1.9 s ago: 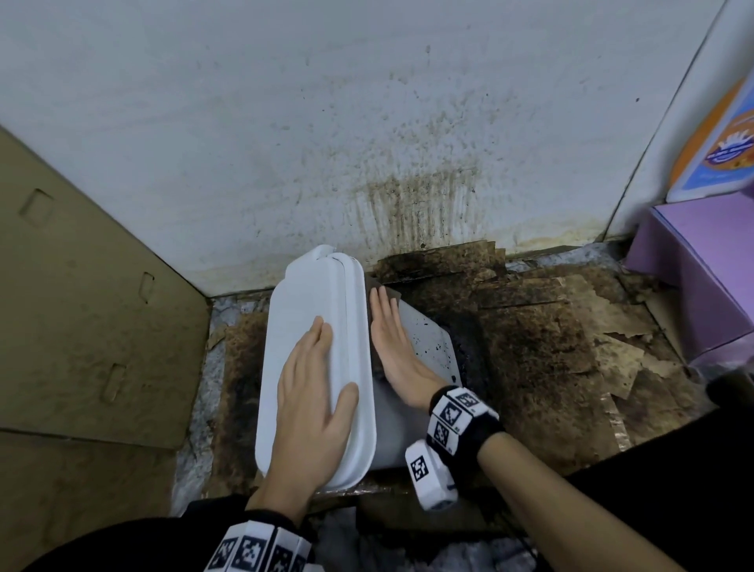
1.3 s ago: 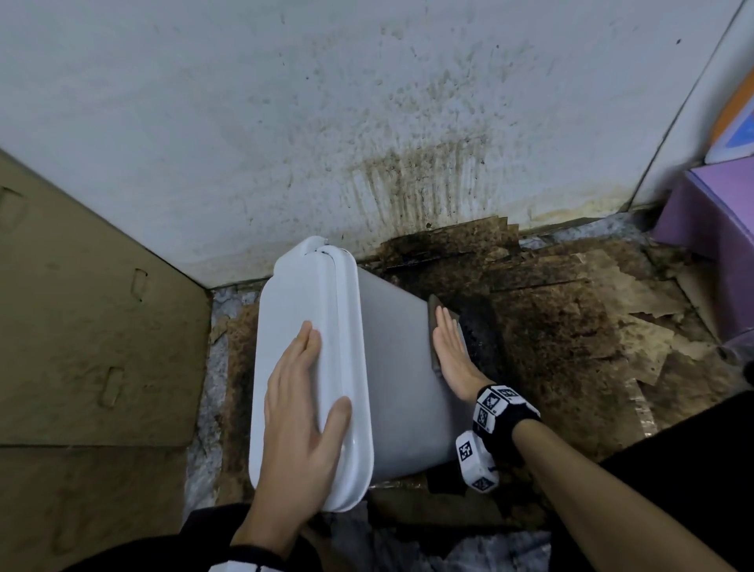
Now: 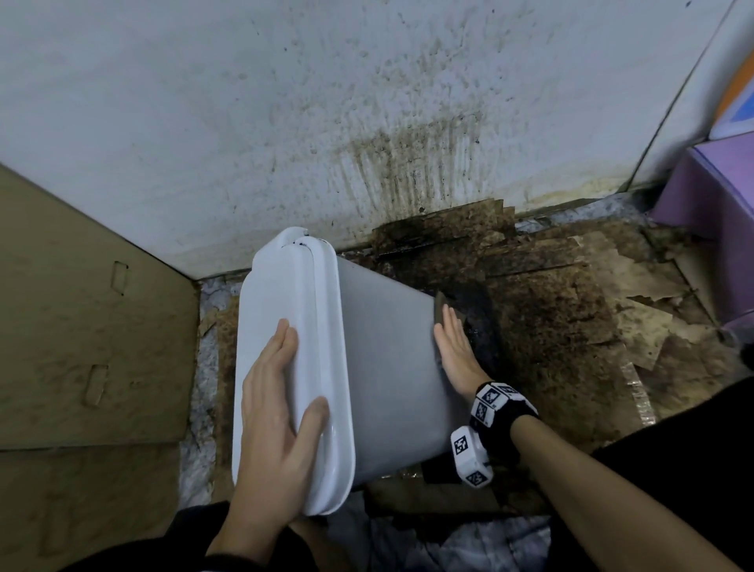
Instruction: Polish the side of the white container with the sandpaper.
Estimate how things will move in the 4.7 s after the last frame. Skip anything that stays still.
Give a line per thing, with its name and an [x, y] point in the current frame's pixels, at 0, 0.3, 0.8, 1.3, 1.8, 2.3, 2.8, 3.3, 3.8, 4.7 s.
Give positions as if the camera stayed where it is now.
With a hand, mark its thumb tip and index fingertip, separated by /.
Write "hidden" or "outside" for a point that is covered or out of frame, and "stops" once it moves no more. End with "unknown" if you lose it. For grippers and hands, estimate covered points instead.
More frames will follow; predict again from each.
white lidded plastic container: [342, 373] [340, 373] [342, 370] [346, 372] [349, 375] [335, 378] [340, 386] [341, 387] [336, 387] [347, 388]
dark brown sandpaper piece: [441, 318] [443, 320] [415, 314] [449, 324] [407, 324] [446, 339] [388, 381] [464, 382] [427, 392] [447, 374]
left hand: [318, 398]/[292, 332] [322, 396]/[295, 330] [326, 394]/[300, 329] [338, 394]/[310, 325] [338, 394]/[311, 325] [324, 396]/[299, 329] [331, 398]/[304, 330] [337, 399]/[308, 329] [323, 400]/[296, 331] [346, 396]/[317, 326]
right hand: [436, 327]/[445, 305] [432, 331]/[446, 307] [409, 342]/[417, 307] [437, 340]/[451, 318] [396, 359]/[407, 316] [435, 348]/[448, 331] [385, 434]/[390, 374] [456, 400]/[472, 379] [405, 425]/[424, 378] [444, 397]/[454, 368]

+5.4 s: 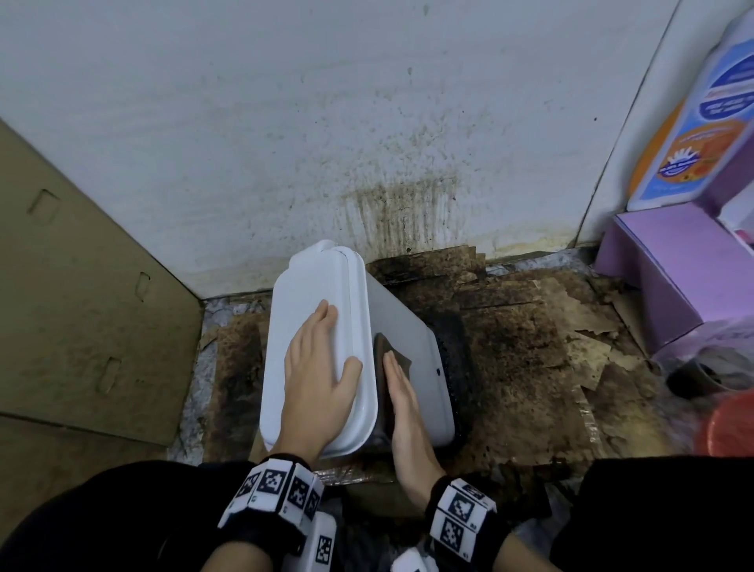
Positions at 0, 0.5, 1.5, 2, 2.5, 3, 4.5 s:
white lidded plastic container: [349, 354] [346, 355] [349, 355] [393, 352] [406, 353] [403, 353] [399, 358]
dark brown sandpaper piece: [386, 360] [388, 353] [403, 327] [452, 321] [469, 325] [458, 359] [505, 319]
left hand: [351, 356]/[332, 307] [352, 358]/[333, 308] [376, 341]/[379, 297] [343, 326]/[345, 298] [383, 348]/[359, 358] [360, 336]/[343, 327] [327, 338]/[296, 317]
right hand: [394, 381]/[392, 353] [381, 373]/[387, 344] [419, 336]/[408, 314] [454, 334]/[455, 308] [467, 338]/[469, 317] [452, 368]/[471, 347] [506, 325]/[521, 303]

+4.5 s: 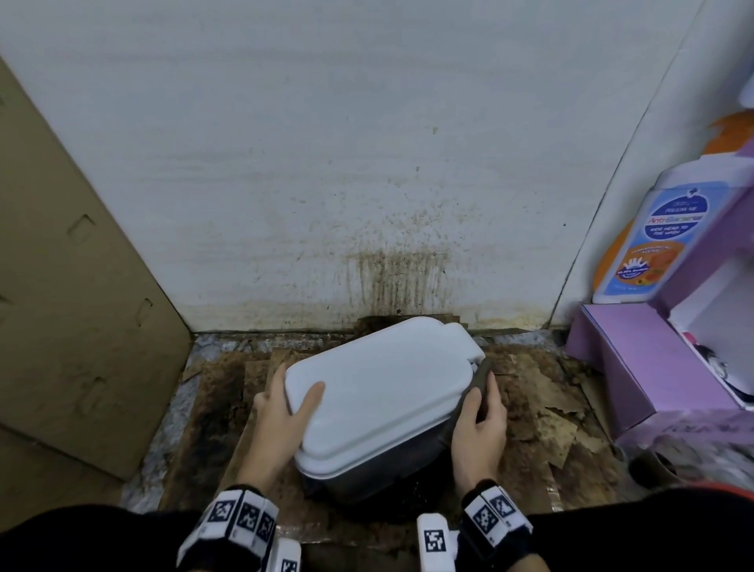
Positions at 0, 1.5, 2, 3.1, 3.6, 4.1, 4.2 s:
white lidded plastic container: [382, 407] [393, 401] [349, 394] [325, 394] [316, 392] stops
dark brown sandpaper piece: [478, 383] [508, 384] [445, 357] [366, 353] [355, 351] [373, 371] [396, 386]
left hand: [320, 380]/[294, 358] [328, 370]/[298, 351] [377, 345]/[361, 317] [329, 358]/[308, 312] [317, 356]/[299, 311] [298, 354]/[282, 312] [297, 355]/[282, 312]
right hand: [479, 388]/[493, 371] [515, 389]/[514, 374] [446, 367]/[448, 346] [357, 373]/[361, 343] [348, 380]/[352, 344] [373, 389]/[383, 360] [394, 402]/[404, 377]

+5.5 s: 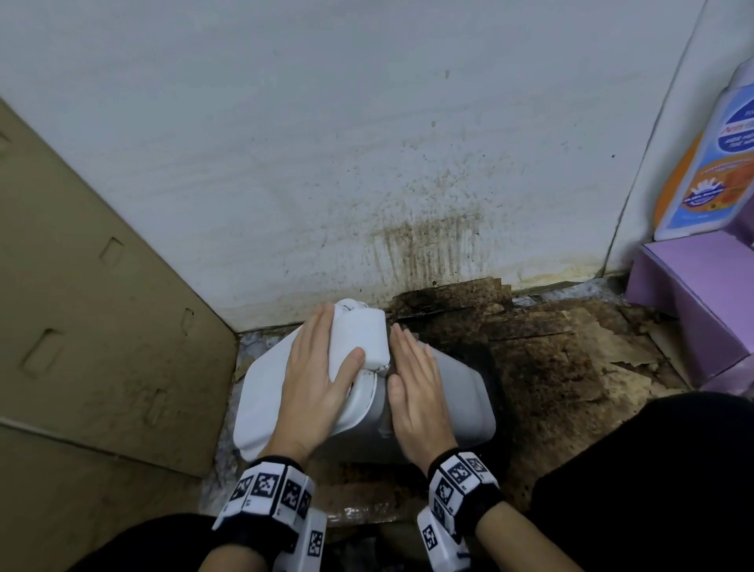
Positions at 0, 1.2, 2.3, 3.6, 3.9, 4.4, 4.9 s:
dark brown sandpaper piece: [394, 336] [417, 359] [453, 379] [454, 375] [435, 366] [380, 348] [461, 381]
left hand: [355, 349]/[331, 304] [337, 343]/[318, 304] [330, 340]/[313, 304] [335, 344]/[316, 305] [332, 344]/[316, 304] [336, 344]/[318, 304] [338, 341]/[320, 304]
right hand: [397, 372]/[395, 330] [422, 374]/[424, 341] [462, 380]/[460, 357] [461, 373]/[457, 352] [441, 365]/[442, 341] [390, 361]/[389, 325] [464, 384]/[467, 361]

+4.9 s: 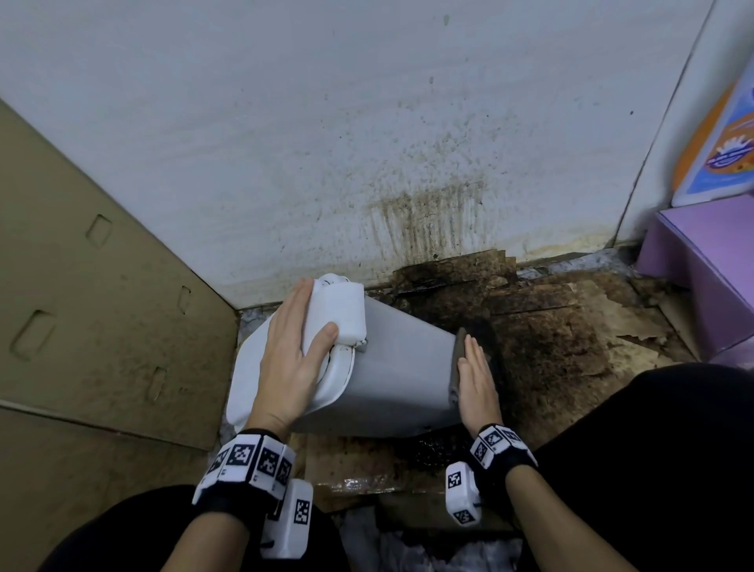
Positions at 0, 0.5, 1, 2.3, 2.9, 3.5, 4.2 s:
white lidded plastic container: [351, 360] [351, 359] [350, 362] [346, 362] [351, 362] [334, 370] [404, 364]
dark brown sandpaper piece: [459, 357] [406, 333] [395, 331] [376, 327] [400, 311] [398, 271] [495, 279]
left hand: [325, 321]/[308, 281] [320, 318]/[304, 278] [329, 319]/[311, 279] [318, 321]/[302, 281] [334, 312]/[316, 275] [363, 318]/[347, 275] [336, 325]/[317, 311]
right hand: [463, 360]/[466, 336] [414, 340]/[417, 308] [407, 346]/[403, 310] [370, 350]/[383, 308] [404, 329]/[401, 304] [412, 286]/[395, 260] [505, 286]/[495, 260]

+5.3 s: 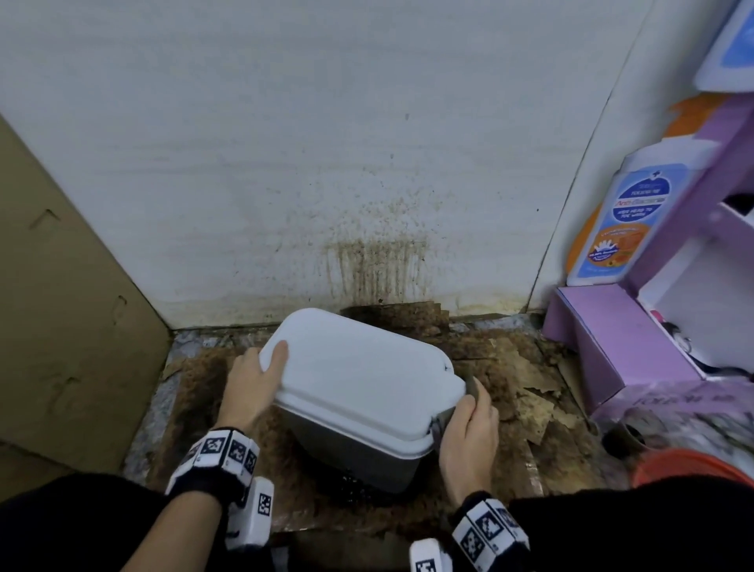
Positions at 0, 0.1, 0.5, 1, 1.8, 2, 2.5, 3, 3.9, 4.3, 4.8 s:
white lidded plastic container: [363, 395] [362, 396] [355, 398] [354, 396] [351, 391] [347, 394] [359, 389] [364, 391] [358, 391] [323, 391] [307, 391]
dark brown sandpaper piece: [467, 395] [470, 391] [459, 339] [428, 344] [414, 382] [409, 370] [421, 371] [424, 382] [397, 396] [385, 402] [367, 385]
left hand: [283, 338]/[268, 355] [281, 337]/[264, 358] [292, 368]/[263, 390] [334, 379]/[312, 388] [318, 360]/[307, 393] [316, 373]/[305, 412] [335, 375]/[319, 387] [335, 373]/[330, 377] [332, 363]/[287, 340] [356, 369]/[335, 333] [312, 369]/[297, 333]
right hand: [472, 394]/[473, 375] [475, 392]/[473, 373] [475, 340]/[464, 323] [437, 344]/[418, 336] [423, 383]/[416, 365] [412, 368]/[400, 354] [421, 373]/[420, 353] [422, 392]/[426, 369] [419, 393]/[421, 369] [394, 391]/[384, 371] [382, 391]/[380, 364]

